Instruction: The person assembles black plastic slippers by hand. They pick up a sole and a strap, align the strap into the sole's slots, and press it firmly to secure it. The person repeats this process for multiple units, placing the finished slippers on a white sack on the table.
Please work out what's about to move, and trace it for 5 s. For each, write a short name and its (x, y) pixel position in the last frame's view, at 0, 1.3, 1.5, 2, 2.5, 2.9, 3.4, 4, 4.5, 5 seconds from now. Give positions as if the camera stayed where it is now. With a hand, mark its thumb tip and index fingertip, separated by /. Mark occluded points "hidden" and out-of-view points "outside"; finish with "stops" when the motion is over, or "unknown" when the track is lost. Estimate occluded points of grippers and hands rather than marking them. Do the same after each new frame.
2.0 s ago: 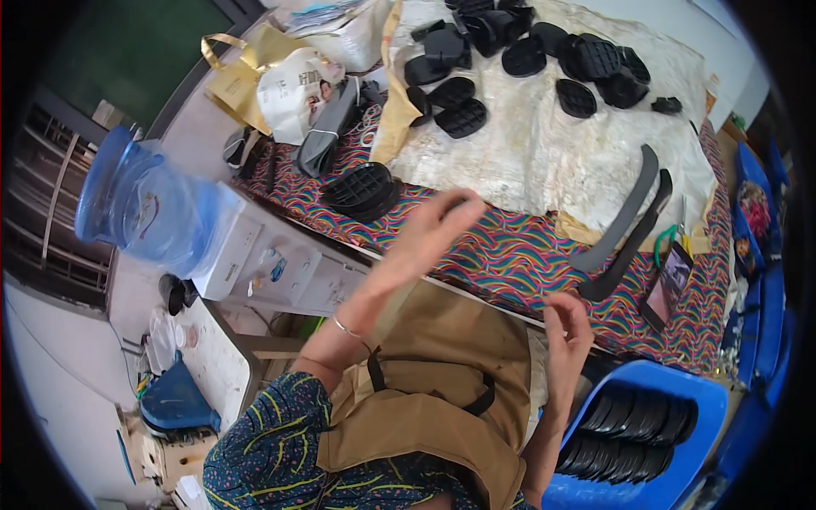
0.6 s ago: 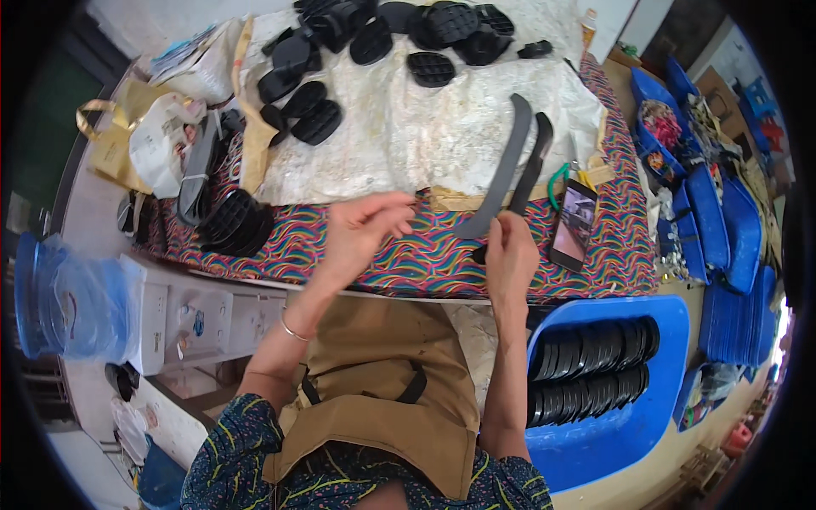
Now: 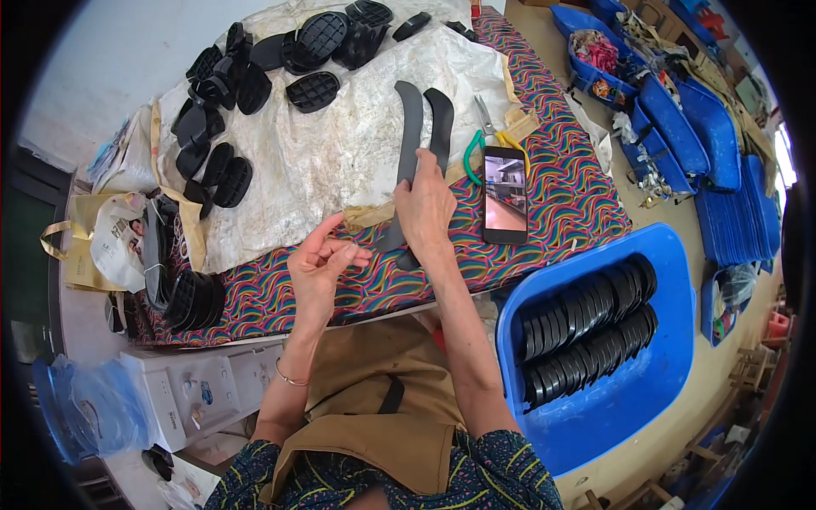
left hand: (351, 246)/(346, 219) (402, 182)/(401, 168) (399, 180)/(399, 169) (398, 185)/(400, 170) (401, 187)/(405, 172) (399, 187)/(401, 171) (399, 186)/(404, 174) (398, 169)/(399, 174) stops
right hand: (406, 183)/(426, 154) (431, 178)/(443, 171) (415, 175)/(420, 173) (411, 170)/(407, 172) stops

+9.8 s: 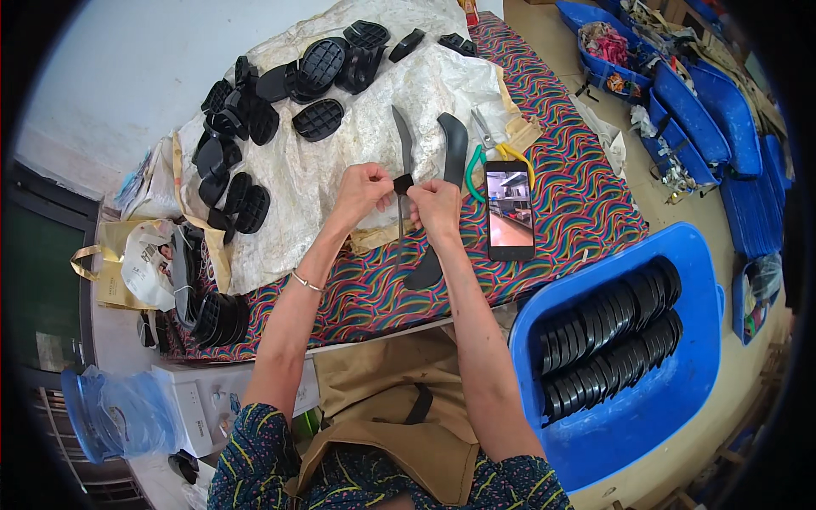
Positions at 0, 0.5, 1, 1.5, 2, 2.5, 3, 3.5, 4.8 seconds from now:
curved dark grey strip: (400, 186) (398, 185) (397, 191) (257, 163) (368, 273) (394, 316) (386, 316) (392, 338) (347, 293)
curved dark grey strip: (408, 186) (406, 185) hidden hidden hidden hidden hidden (406, 319) (590, 199)
left hand: (390, 183)/(390, 187) (388, 179)/(391, 186) (394, 198)/(396, 194) (255, 135)/(261, 121) (364, 301)/(361, 274) (382, 328)/(384, 322) (383, 328)/(375, 320) (377, 327)/(376, 326) (333, 322)/(337, 322)
right hand: (411, 190)/(415, 197) (415, 192)/(412, 187) (411, 195)/(413, 189) (409, 199)/(415, 187) (368, 271)/(376, 251) (397, 306)/(402, 292) (394, 323)/(396, 309) (420, 332)/(426, 317) (586, 222)/(593, 210)

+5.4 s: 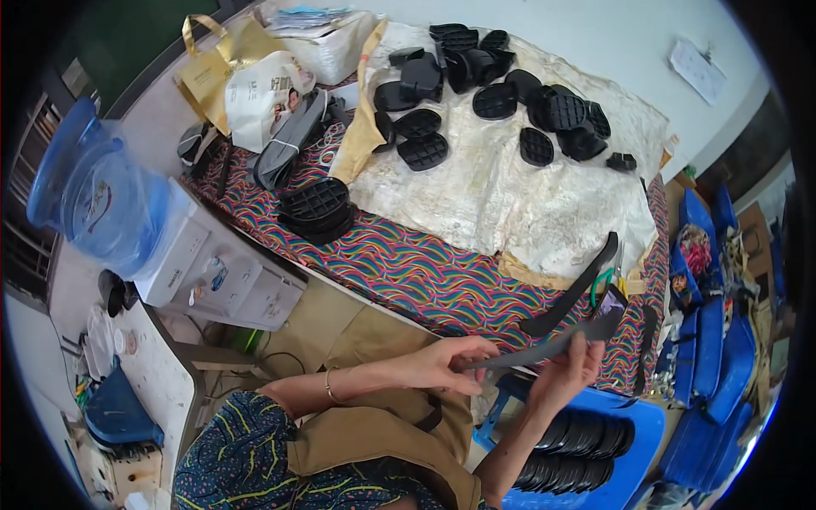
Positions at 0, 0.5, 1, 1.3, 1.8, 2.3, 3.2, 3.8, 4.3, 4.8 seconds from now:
curved dark grey strip: (538, 353) (470, 402) (481, 301) (470, 310) (468, 309) (471, 315) (476, 349) (497, 342) (494, 325) (495, 324)
black plastic sole piece with grid: (565, 111) (565, 111) (565, 111) (565, 111) (565, 107) (527, 90) (445, 345) (455, 330) (466, 329) (467, 331)
left hand: (479, 378)/(495, 366) (458, 334)/(464, 329) (504, 158)/(503, 156) (546, 125)/(547, 108) (562, 120)/(586, 104) (514, 83)/(504, 77) (467, 336)/(478, 312) (463, 324)/(468, 302) (470, 319)/(479, 303) (471, 320)/(483, 304)
right hand: (577, 339)/(585, 329) (568, 433)/(548, 412) (498, 262)/(492, 257) (477, 268)/(481, 267) (474, 273)/(478, 266) (483, 266)/(485, 261) (478, 347)/(468, 345) (505, 334)/(497, 338) (494, 325)/(489, 323) (495, 326)/(494, 317)

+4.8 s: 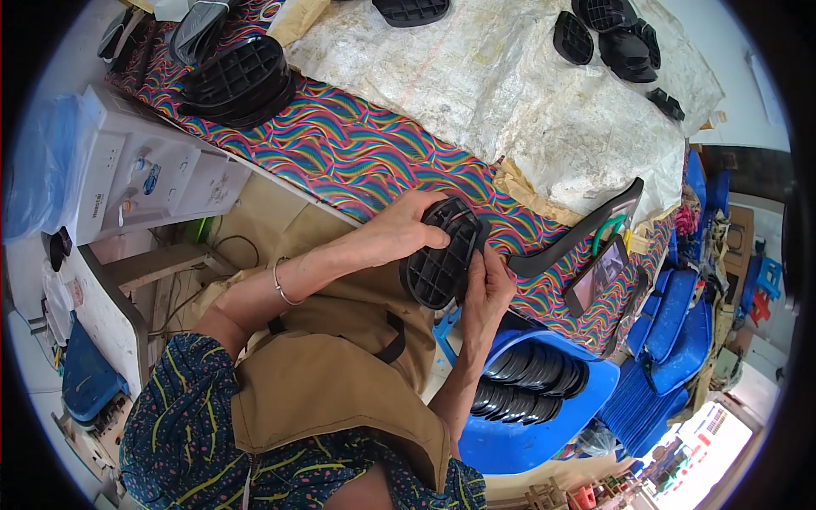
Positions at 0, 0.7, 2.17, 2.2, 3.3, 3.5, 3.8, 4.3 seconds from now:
curved dark grey strip: (477, 252) (480, 250) (439, 233) (438, 233) (438, 260) (438, 271) (431, 282) (427, 278)
black plastic sole piece with grid: (440, 255) (445, 245) (416, 231) (415, 231) (426, 249) (428, 250) (428, 252) (436, 246)
left hand: (447, 245)/(465, 223) (447, 225)/(459, 210) (397, 172)/(401, 184) (402, 168)/(402, 177) (421, 261)/(449, 228) (417, 267)/(443, 229) (412, 277)/(431, 224) (413, 276)/(421, 203)
right hand: (476, 254)/(476, 240) (464, 287)/(455, 279) (467, 272)/(481, 241) (465, 270)/(476, 240) (439, 290)/(473, 252) (469, 295)/(460, 278) (446, 307)/(443, 309) (438, 292)/(441, 287)

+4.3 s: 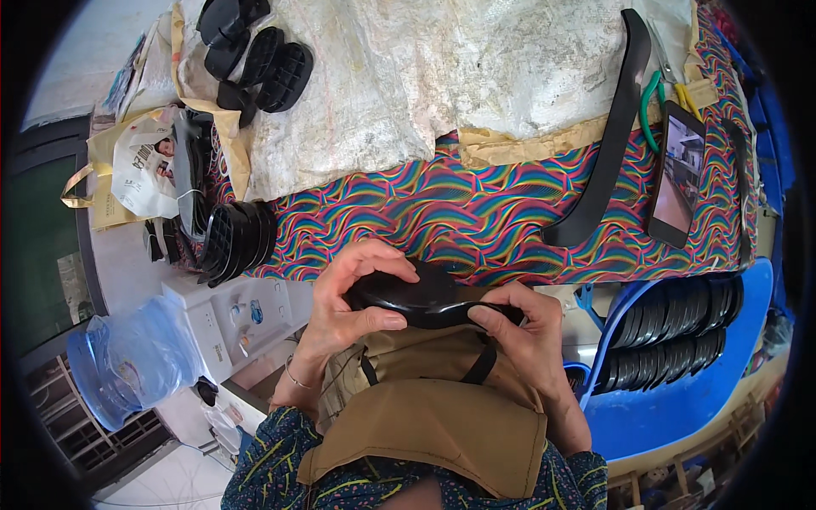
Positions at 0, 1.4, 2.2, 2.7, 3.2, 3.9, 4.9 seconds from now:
curved dark grey strip: (444, 314) (466, 311) (402, 368) (427, 341) (522, 291) (572, 269) (515, 341)
black plastic sole piece with grid: (408, 293) (421, 310) (367, 416) (395, 401) (486, 360) (570, 343) (490, 396)
left hand: (411, 327)/(391, 250) (392, 314)/(452, 305) (373, 399)/(342, 347) (394, 379)/(362, 307) (486, 369)/(469, 295) (538, 383)/(541, 312) (483, 413)/(454, 385)
right hand: (475, 316)/(481, 307) (490, 305)/(506, 290) (488, 414)/(499, 397) (474, 407)/(489, 388) (550, 359)/(524, 325) (579, 339)/(556, 334) (550, 401)/(541, 345)

